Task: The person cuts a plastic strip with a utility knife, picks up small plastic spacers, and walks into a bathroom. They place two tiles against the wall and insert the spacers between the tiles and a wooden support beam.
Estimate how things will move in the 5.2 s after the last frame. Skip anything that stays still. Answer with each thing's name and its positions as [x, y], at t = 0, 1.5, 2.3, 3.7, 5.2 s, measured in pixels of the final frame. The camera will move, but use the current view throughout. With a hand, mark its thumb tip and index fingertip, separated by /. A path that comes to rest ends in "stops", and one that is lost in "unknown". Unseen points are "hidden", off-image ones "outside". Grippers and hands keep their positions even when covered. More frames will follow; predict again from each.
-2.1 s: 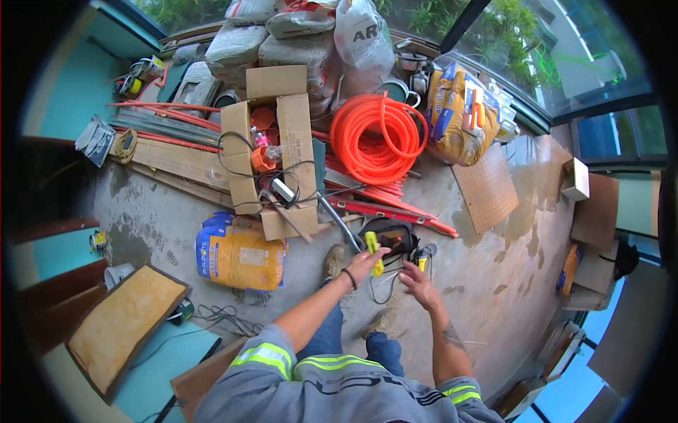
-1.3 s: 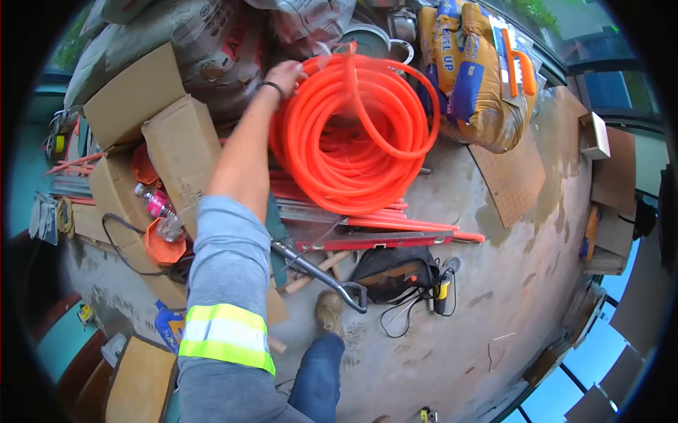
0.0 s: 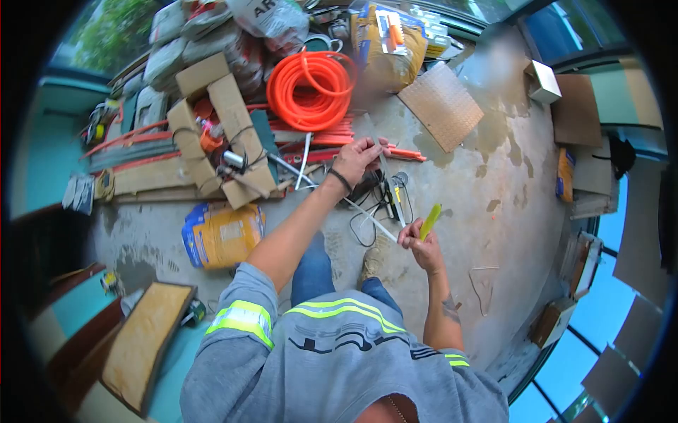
yellow utility knife: [430, 222] [454, 293] [427, 307] [439, 286] [420, 322]
long white plastic strip: [344, 199] [410, 306] [402, 326] [399, 317] [396, 331]
left hand: [380, 144]/[384, 141] [411, 291]/[417, 262] [409, 315]/[421, 285] [412, 303]/[413, 298] [398, 313]/[402, 301]
right hand: [406, 233]/[417, 230] [457, 295]/[446, 290] [435, 304]/[430, 309] [426, 296]/[424, 292] [428, 327]/[427, 328]

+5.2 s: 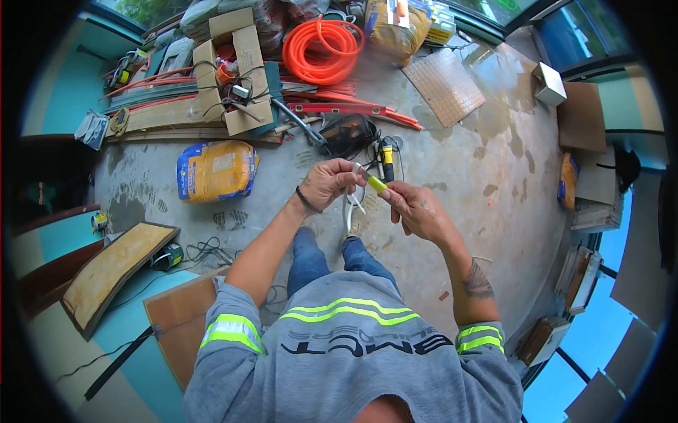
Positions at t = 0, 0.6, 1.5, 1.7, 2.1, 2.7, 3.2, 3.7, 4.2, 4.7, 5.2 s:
yellow utility knife: [377, 184] [379, 191] [524, 111] [399, 166] [374, 179] [366, 172] [356, 182] [357, 185] [439, 132] [373, 185] [376, 186]
long white plastic strip: [351, 206] [343, 210] [292, 245] [286, 233] [349, 207] [345, 171] [324, 207] [332, 196] [332, 201] [348, 204] [340, 214]
left hand: [353, 173]/[360, 168] [359, 181]/[364, 177] [306, 226]/[305, 231] [326, 217]/[327, 215] [341, 216]/[347, 197] [335, 169]/[341, 167] [331, 166]/[341, 169] [339, 176]/[345, 179] [332, 199]/[330, 204] [351, 194]/[353, 197] [351, 198]/[359, 194]
right hand: [387, 188]/[388, 201] [389, 195]/[389, 208] [490, 123]/[484, 129] [386, 178]/[391, 175] [358, 184]/[363, 179] [354, 179]/[354, 176] [364, 186]/[375, 203] [366, 190]/[379, 208] [438, 153]/[441, 152] [355, 188]/[360, 188] [360, 191]/[361, 189]

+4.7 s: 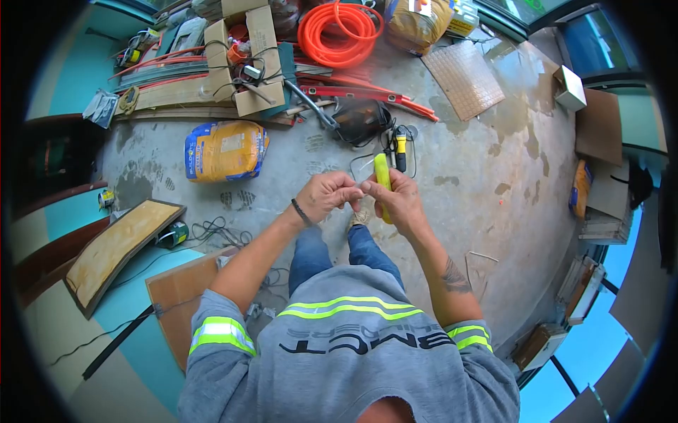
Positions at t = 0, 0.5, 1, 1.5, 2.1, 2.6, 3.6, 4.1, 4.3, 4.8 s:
yellow utility knife: [382, 180] [385, 182] [394, 183] [404, 198] [390, 195] [386, 191] [404, 202] [396, 199] [403, 199] [394, 196]
long white plastic strip: [355, 198] [346, 208] [373, 185] [372, 199] [374, 204] [371, 197] [368, 197] [370, 206] stops
small white plastic spacers: hidden [368, 189] [382, 185] [398, 194] hidden hidden [397, 197] stops
left hand: [359, 188]/[361, 190] [359, 192]/[367, 188] [373, 182]/[376, 181] [373, 183]/[374, 182] [386, 185]/[389, 184] [380, 180]/[384, 180] [361, 188]/[356, 186] [390, 195]/[390, 194] [381, 192]/[382, 191] [383, 193]/[384, 190]
right hand: [364, 182]/[369, 181] [369, 186]/[370, 183] [386, 178]/[388, 179] [399, 194]/[401, 195] [389, 188]/[388, 189] [386, 191]/[386, 196] [398, 202]/[394, 205] [392, 193]/[394, 193] [399, 193]/[400, 196] [393, 190]/[394, 189]

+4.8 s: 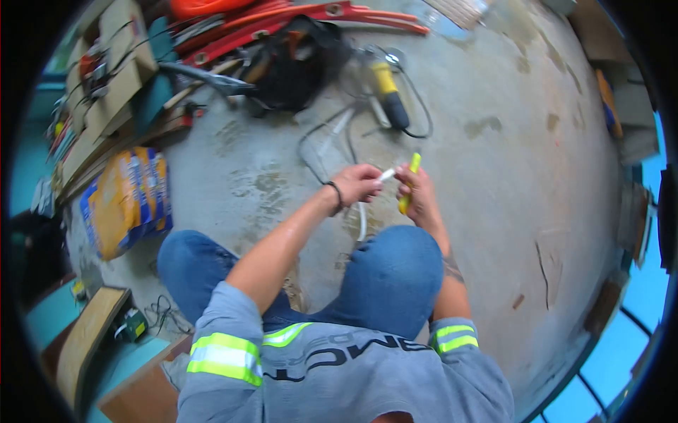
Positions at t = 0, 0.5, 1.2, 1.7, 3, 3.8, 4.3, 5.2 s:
yellow utility knife: [410, 180] [398, 185] [376, 198] [414, 188] [400, 189] [399, 193] [384, 193] [402, 188]
long white plastic strip: [362, 211] [365, 207] [357, 217] [316, 200] [358, 216] [379, 197] [379, 210] [365, 212]
left hand: [381, 181]/[383, 176] [376, 171]/[382, 160] [366, 196]/[366, 195] [318, 197]/[316, 198] [379, 177]/[380, 172] [382, 184]/[388, 172] [374, 183]/[379, 182] [382, 186]/[383, 184]
right hand: [402, 167]/[404, 166] [388, 166]/[385, 169] [378, 202]/[386, 210] [405, 199]/[404, 202] [391, 173]/[396, 172] [391, 177]/[393, 175] [389, 193]/[397, 205] [387, 179]/[390, 176]

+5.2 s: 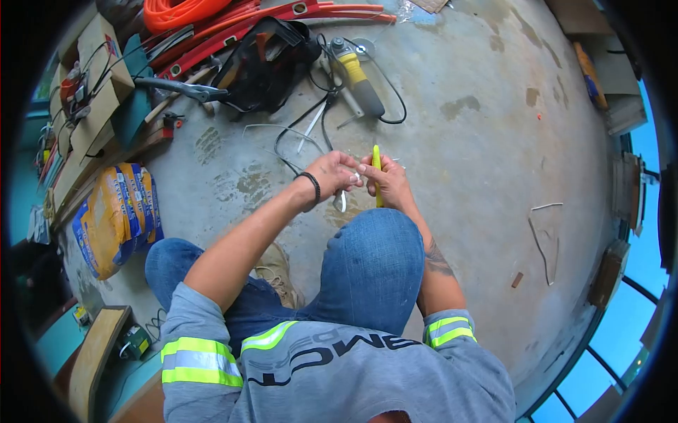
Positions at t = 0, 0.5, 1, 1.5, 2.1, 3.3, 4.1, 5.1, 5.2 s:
yellow utility knife: [377, 171] [408, 159] [386, 161] [369, 175] [354, 180] [405, 160] [380, 175] [355, 185] [355, 186]
long white plastic strip: [342, 200] [341, 196] [341, 189] [345, 190] [336, 198] [293, 175] [290, 176] [289, 166] [288, 167]
left hand: [357, 172]/[358, 171] [332, 163]/[337, 165] [354, 162]/[357, 160] [349, 164]/[353, 154] [344, 173]/[344, 171] [344, 166]/[344, 170] [355, 169]/[356, 165] [348, 180]/[352, 176] [349, 182]/[352, 182]
right hand: [360, 164]/[364, 161] [397, 159]/[402, 161] [372, 144]/[381, 144] [359, 158]/[364, 159] [357, 179]/[368, 194] [388, 157]/[395, 159] [369, 157]/[374, 156] [359, 183]/[365, 193] [359, 185]/[366, 194]

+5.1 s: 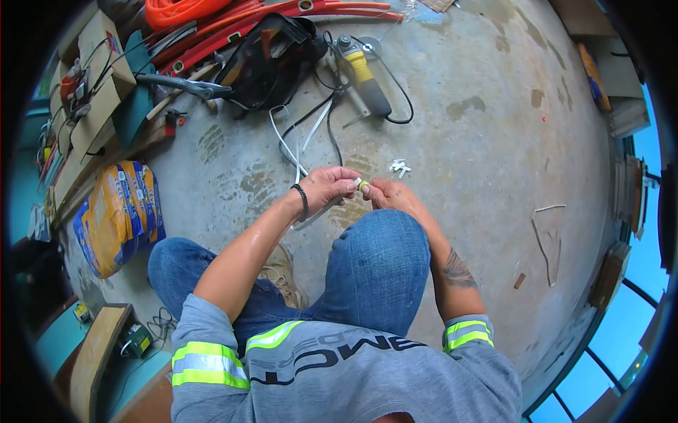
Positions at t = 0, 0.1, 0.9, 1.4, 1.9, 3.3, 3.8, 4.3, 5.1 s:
yellow utility knife: [363, 186] [363, 188] [377, 172] [411, 180] [398, 178] [420, 178] [412, 172] [391, 170] [371, 180]
long white plastic strip: [296, 166] [295, 167] [285, 159] [282, 166] [285, 161] [282, 156] [302, 162] [300, 159] [297, 149]
left hand: [356, 182]/[360, 177] [356, 183]/[360, 183] [353, 170]/[354, 172] [376, 164]/[376, 163] [375, 165]/[377, 163] [291, 202]/[289, 212] [369, 162]/[372, 162] [368, 167]/[369, 168] [348, 160]/[353, 159]
right hand: [367, 185]/[373, 195] [367, 186]/[374, 196] [359, 167]/[364, 166] [401, 165]/[402, 166] [394, 153]/[394, 156] [412, 169]/[405, 178] [400, 159]/[402, 161] [377, 159]/[380, 160] [373, 177]/[373, 188]

